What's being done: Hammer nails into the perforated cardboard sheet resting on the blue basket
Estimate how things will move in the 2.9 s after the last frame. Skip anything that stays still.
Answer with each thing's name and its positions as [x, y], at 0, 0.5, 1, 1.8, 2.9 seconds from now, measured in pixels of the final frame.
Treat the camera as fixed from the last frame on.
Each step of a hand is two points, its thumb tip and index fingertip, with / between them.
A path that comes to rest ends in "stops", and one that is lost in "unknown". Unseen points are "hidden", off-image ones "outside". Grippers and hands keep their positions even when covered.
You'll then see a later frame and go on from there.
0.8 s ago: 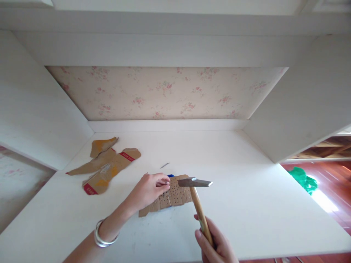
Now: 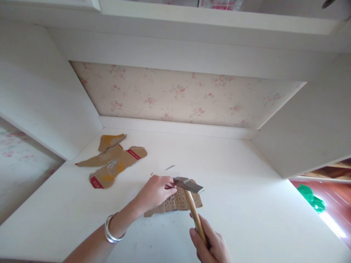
hammer with wooden handle: [191, 200] [188, 203] [191, 202] [193, 205] [190, 208]
left hand: [178, 189]/[178, 191] [177, 189]/[178, 192] [176, 190]/[178, 190] [161, 194]/[162, 194] [162, 192]/[164, 191]
right hand: [192, 225]/[186, 217] [189, 229]/[187, 218] [191, 229]/[187, 217] [193, 230]/[190, 220] [192, 235]/[187, 225]

